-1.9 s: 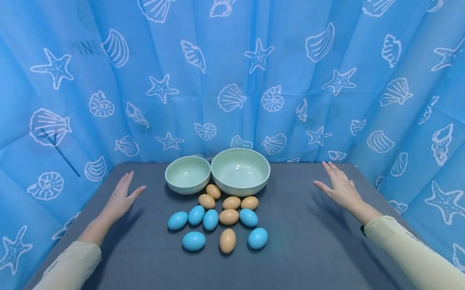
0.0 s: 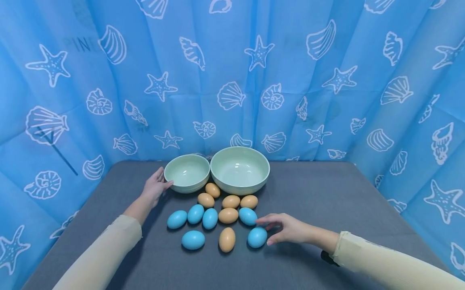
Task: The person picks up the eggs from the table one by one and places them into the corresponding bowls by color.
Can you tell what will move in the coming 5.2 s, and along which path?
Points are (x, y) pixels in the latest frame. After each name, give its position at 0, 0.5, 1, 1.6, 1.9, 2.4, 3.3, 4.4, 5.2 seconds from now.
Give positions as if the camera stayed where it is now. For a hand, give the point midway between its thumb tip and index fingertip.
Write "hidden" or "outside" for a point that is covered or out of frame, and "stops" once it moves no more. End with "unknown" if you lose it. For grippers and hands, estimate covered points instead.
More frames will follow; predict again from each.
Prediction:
blue egg: (256, 237) (256, 237) (256, 238) (253, 235) (251, 226) (245, 209) (237, 194) (222, 181) (213, 174)
right hand: (265, 232) (262, 234) (261, 236) (258, 232) (255, 223) (250, 206) (241, 192) (226, 178) (217, 170)

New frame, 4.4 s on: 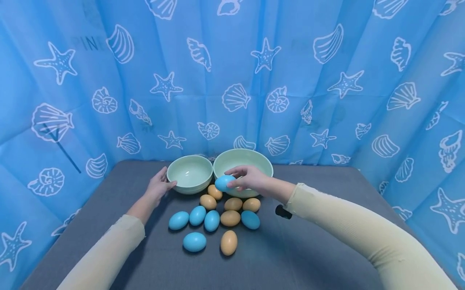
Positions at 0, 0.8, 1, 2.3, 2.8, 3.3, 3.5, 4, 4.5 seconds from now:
blue egg: (225, 183) (216, 176) (212, 174) (197, 171) (194, 172) (187, 175) (186, 177) (184, 182) (183, 182)
right hand: (230, 180) (220, 172) (216, 170) (203, 167) (199, 170) (193, 175) (191, 177) (187, 181) (191, 181)

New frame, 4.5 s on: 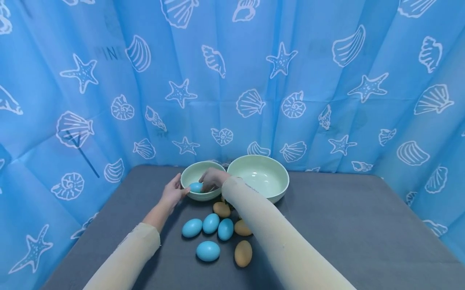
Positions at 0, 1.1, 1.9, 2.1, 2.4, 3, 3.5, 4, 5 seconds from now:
right hand: (204, 187) (213, 179) (229, 171) (234, 171) (247, 171) (266, 181) (277, 188) (280, 199) (279, 223)

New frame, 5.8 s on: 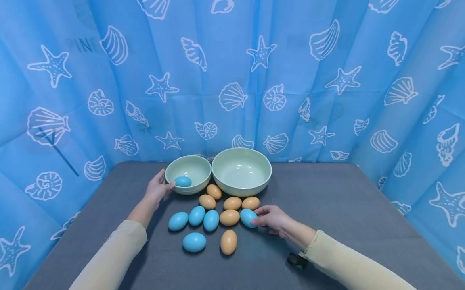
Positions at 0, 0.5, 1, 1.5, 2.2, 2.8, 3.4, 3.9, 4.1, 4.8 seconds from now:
blue egg: (249, 218) (250, 218) (251, 219) (251, 216) (245, 198) (234, 187) (223, 178) (217, 174) (216, 172) (204, 167)
right hand: (257, 219) (257, 220) (257, 221) (259, 218) (252, 198) (242, 187) (232, 176) (224, 172) (224, 170) (213, 165)

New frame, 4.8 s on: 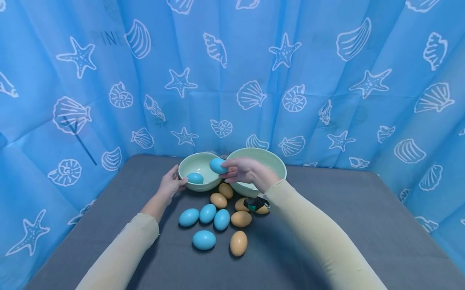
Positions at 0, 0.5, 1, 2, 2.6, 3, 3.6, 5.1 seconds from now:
blue egg: (219, 165) (210, 163) (203, 160) (199, 168) (198, 171) stops
right hand: (227, 164) (219, 161) (213, 159) (207, 167) (209, 168) (212, 167) (227, 162) (226, 218)

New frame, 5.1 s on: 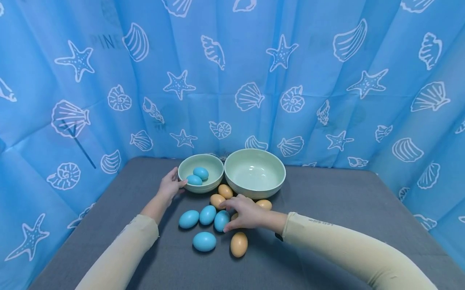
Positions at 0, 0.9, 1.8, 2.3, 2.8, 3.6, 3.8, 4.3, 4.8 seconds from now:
blue egg: (222, 221) (222, 221) (220, 199) (218, 187) (214, 178) (210, 173) (208, 175) (206, 178) (204, 181)
right hand: (225, 219) (224, 222) (223, 199) (218, 185) (216, 177) (213, 173) (211, 174) (210, 176) (210, 179)

